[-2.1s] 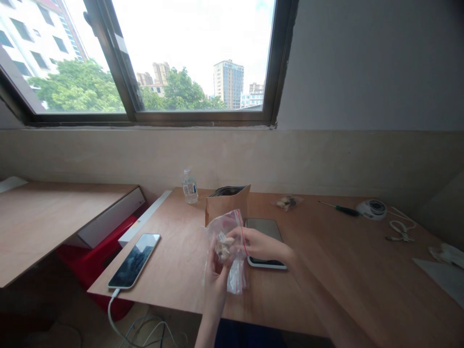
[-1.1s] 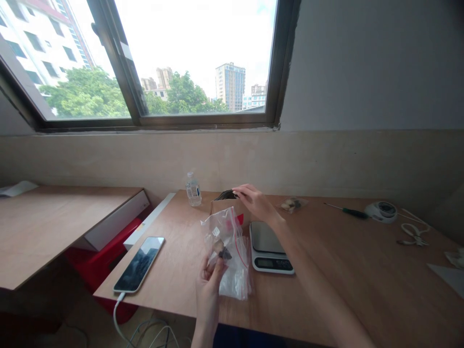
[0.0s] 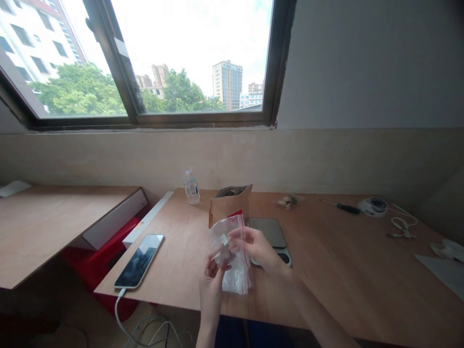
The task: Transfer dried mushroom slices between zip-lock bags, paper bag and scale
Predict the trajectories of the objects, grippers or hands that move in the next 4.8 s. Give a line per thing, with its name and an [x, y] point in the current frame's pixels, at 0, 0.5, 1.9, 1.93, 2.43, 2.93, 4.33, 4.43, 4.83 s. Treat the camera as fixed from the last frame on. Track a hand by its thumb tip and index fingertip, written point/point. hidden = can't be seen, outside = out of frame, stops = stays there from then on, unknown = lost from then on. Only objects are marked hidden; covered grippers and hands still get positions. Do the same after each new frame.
clear zip-lock bag: [227, 241] [230, 240] [243, 242] [242, 244] [229, 262] stops
clear zip-lock bag: [289, 201] [289, 201] [289, 201] [289, 201] [289, 201] [290, 204] [257, 256] stops
dark dried mushroom slice: [225, 251] [238, 243] hidden hidden hidden hidden hidden hidden hidden
left hand: [227, 259]/[222, 250] [230, 257]/[224, 250] [235, 246]/[234, 241] [234, 242]/[234, 241] [220, 234]/[209, 230] [236, 260]/[232, 248] [274, 263]/[278, 279] stops
right hand: [231, 240]/[229, 236] [238, 250]/[235, 246] [252, 230]/[248, 234] [250, 232]/[247, 237] [281, 211]/[277, 204] [296, 205]/[291, 203] [276, 270]/[270, 266] [280, 273]/[272, 271] [278, 271]/[272, 273]

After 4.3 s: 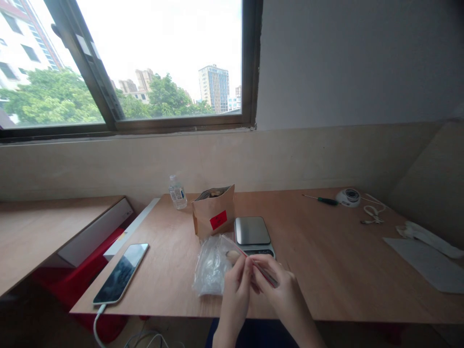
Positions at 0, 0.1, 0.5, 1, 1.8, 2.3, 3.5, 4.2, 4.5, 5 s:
clear zip-lock bag: [236, 255] [237, 256] [238, 256] [237, 255] [260, 246] [239, 247] [210, 251] [210, 250] [211, 242] [212, 246]
small dried mushroom slice: hidden hidden hidden hidden [264, 248] [239, 254] [214, 190] hidden hidden hidden
pale dried mushroom slice: [233, 256] [235, 256] [238, 255] [233, 255] [247, 242] [218, 246] [211, 253] [209, 253] [215, 245] [220, 247]
dark dried mushroom slice: hidden hidden hidden hidden hidden hidden [216, 268] [217, 266] [219, 258] [219, 260]
left hand: [251, 260]/[257, 275] [254, 261]/[258, 275] [252, 261]/[258, 277] [248, 258]/[251, 276] [248, 265]/[248, 292] [227, 256]/[223, 241] [196, 255]/[205, 244] [198, 253]/[208, 243] [219, 256]/[209, 237] [221, 257]/[215, 239]
right hand: [253, 266]/[249, 264] [256, 268]/[251, 267] [255, 267]/[252, 270] [253, 264]/[249, 278] [277, 224]/[272, 227] [249, 228]/[244, 223] [213, 195]/[209, 183] [207, 197]/[197, 191] [218, 221]/[213, 222] [218, 251]/[219, 245]

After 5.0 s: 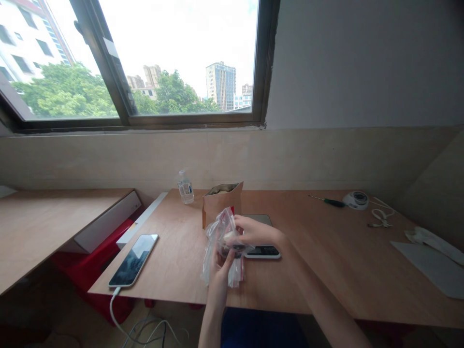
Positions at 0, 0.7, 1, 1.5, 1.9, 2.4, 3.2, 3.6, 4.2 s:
clear zip-lock bag: [224, 237] [220, 233] [216, 233] [219, 232] [222, 236] [224, 233] [217, 235] [211, 235] [218, 239]
pale dried mushroom slice: [230, 239] [235, 183] [233, 186] [231, 189] stops
dark dried mushroom slice: [228, 251] [223, 249] [218, 250] [224, 248] [223, 247] [225, 245] [229, 225] [222, 188] hidden
left hand: [230, 248]/[224, 232] [221, 245]/[217, 232] [216, 245]/[212, 233] [224, 250]/[218, 233] [224, 251]/[220, 237] [225, 250]/[216, 234] [215, 248]/[208, 237] [210, 249]/[203, 238] [215, 250]/[210, 238]
right hand: [228, 242]/[229, 237] [231, 188]/[232, 182] [225, 188]/[220, 189] [228, 223]/[224, 225] [229, 255]/[216, 244] [227, 241]/[227, 241] [232, 222]/[230, 218] [226, 185]/[226, 182] [218, 198]/[212, 197]

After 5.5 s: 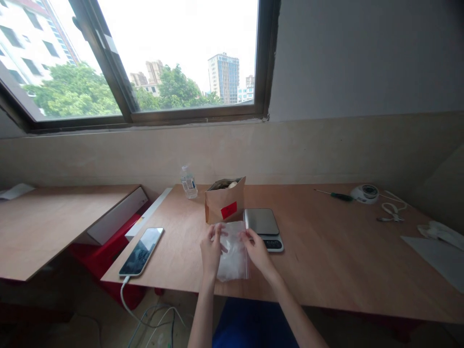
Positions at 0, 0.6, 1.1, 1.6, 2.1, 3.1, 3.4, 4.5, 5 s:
left hand: [220, 226]/[224, 229] [219, 217]/[222, 222] [234, 243]/[234, 232] [238, 243]/[235, 230] [235, 240]/[232, 228] [234, 239]/[233, 229] [234, 239]/[233, 229] [227, 181]/[231, 185] unknown
right hand: [241, 232]/[239, 236] [235, 241]/[239, 235] [239, 243]/[241, 232] [277, 240]/[275, 232] [280, 246]/[270, 244] [313, 232]/[309, 228] [310, 234]/[304, 232] stops

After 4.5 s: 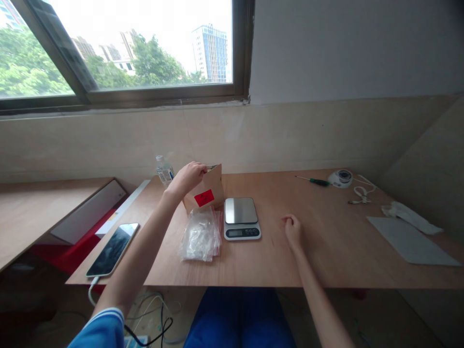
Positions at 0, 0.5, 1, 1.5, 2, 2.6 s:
pale dried mushroom slice: hidden hidden hidden [207, 173] [222, 190] [236, 206]

